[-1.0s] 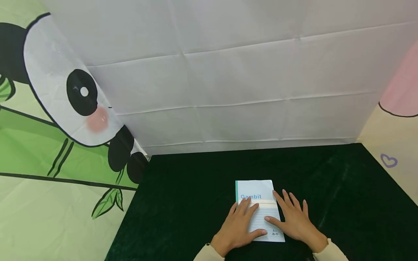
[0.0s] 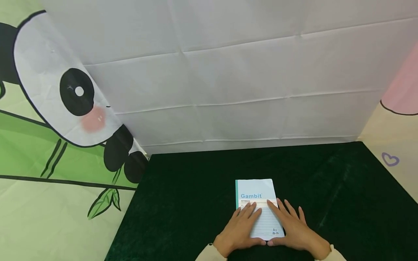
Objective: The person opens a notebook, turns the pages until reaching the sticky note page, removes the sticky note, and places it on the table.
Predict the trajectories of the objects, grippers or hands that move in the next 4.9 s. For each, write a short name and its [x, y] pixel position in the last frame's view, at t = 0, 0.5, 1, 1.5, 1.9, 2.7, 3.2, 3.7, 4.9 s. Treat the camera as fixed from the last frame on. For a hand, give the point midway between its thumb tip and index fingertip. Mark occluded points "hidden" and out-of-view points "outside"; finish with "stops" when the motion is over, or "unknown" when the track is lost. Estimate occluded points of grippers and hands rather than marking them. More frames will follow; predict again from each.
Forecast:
light blue lined notebook: [259, 210] [260, 203] [258, 206] [259, 207] [257, 212] [252, 212] [241, 209] [236, 208] [234, 211]
left hand: [257, 224] [261, 218] [260, 225] [267, 225] [266, 225] [228, 210] [209, 215] [209, 222] [237, 227]

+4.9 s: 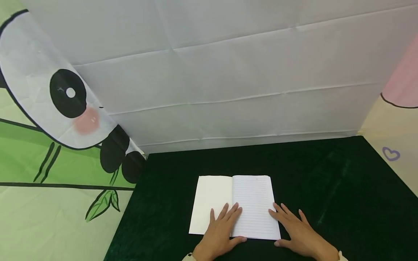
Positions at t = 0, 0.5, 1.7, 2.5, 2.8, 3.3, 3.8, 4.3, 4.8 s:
left hand: [238, 222] [238, 221] [256, 225] [217, 216] [203, 217] [196, 218] [214, 217] [240, 225] [243, 225]

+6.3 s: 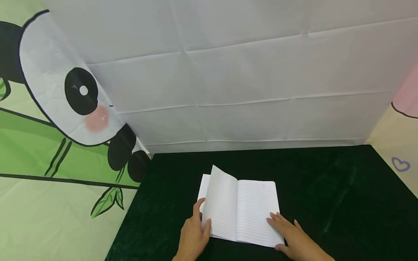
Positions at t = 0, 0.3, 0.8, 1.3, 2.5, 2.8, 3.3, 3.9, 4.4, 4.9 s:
left hand: [202, 209] [202, 213] [216, 223] [242, 227] [261, 236] [263, 234] [246, 217] [223, 220] [217, 224] [218, 223]
right hand: [264, 234] [264, 235] [264, 235] [264, 234] [261, 232] [264, 233] [265, 230] [263, 232] [259, 222] [245, 210]

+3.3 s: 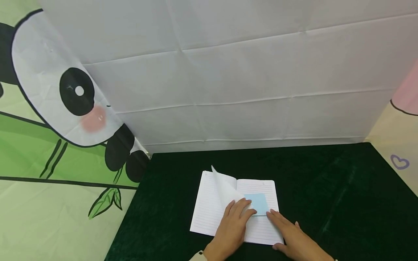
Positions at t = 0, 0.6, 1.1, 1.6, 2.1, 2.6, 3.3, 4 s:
blue sticky note: [257, 204] [257, 204] [257, 204] [257, 204] [251, 201] [253, 201] [260, 198] [288, 186]
left hand: [244, 217] [221, 220] [216, 224] [217, 223] unknown
right hand: [263, 230] [261, 231] [257, 222] [244, 209] [242, 209] [245, 209] [258, 198] [289, 188]

